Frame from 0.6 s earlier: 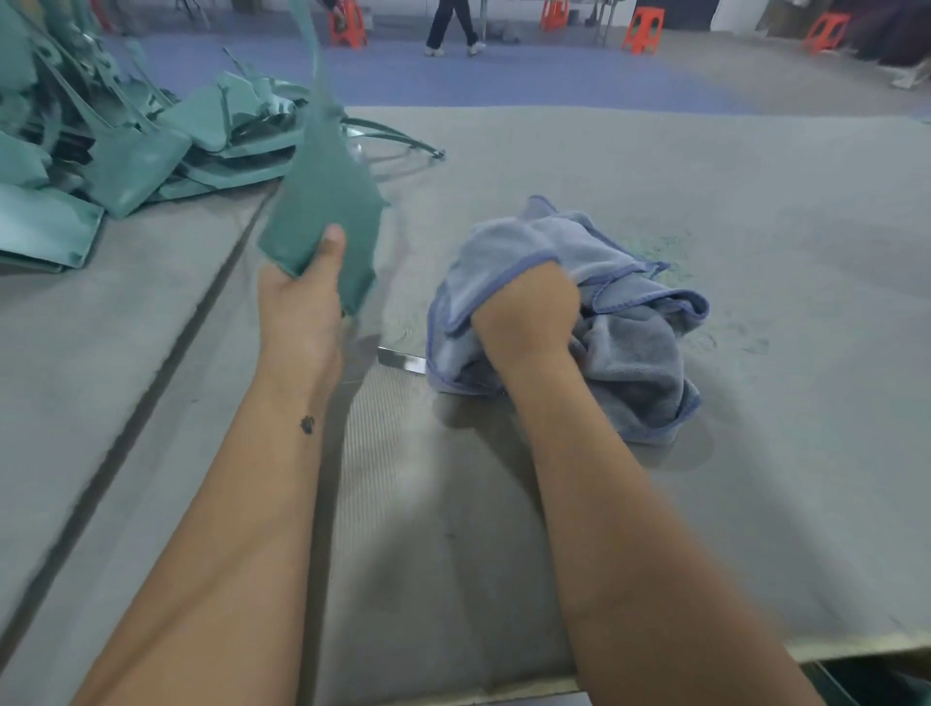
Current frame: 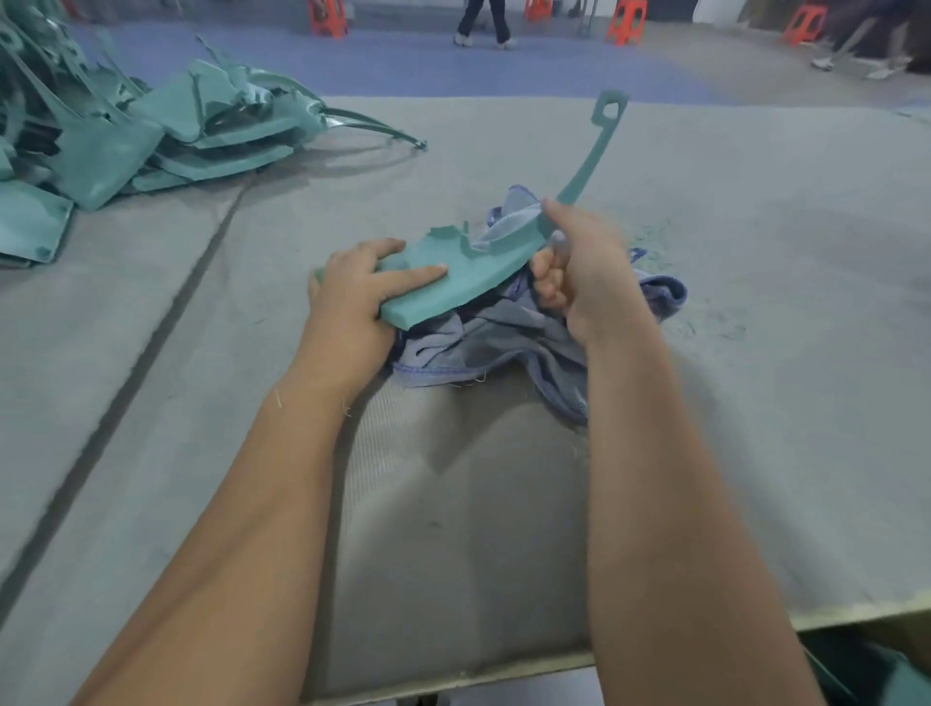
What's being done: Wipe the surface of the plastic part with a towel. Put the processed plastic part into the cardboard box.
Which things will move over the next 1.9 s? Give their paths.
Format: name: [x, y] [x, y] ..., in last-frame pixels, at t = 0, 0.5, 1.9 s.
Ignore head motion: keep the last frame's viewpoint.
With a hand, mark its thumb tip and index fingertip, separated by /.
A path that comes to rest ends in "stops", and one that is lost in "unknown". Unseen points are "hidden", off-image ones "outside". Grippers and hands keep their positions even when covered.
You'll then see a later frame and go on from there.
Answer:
teal plastic part with a long curved arm: [465, 266] [456, 247] outside
left hand: [393, 300]/[425, 248] [379, 239]/[401, 260] outside
right hand: [543, 211]/[533, 229] [543, 244]/[531, 251] outside

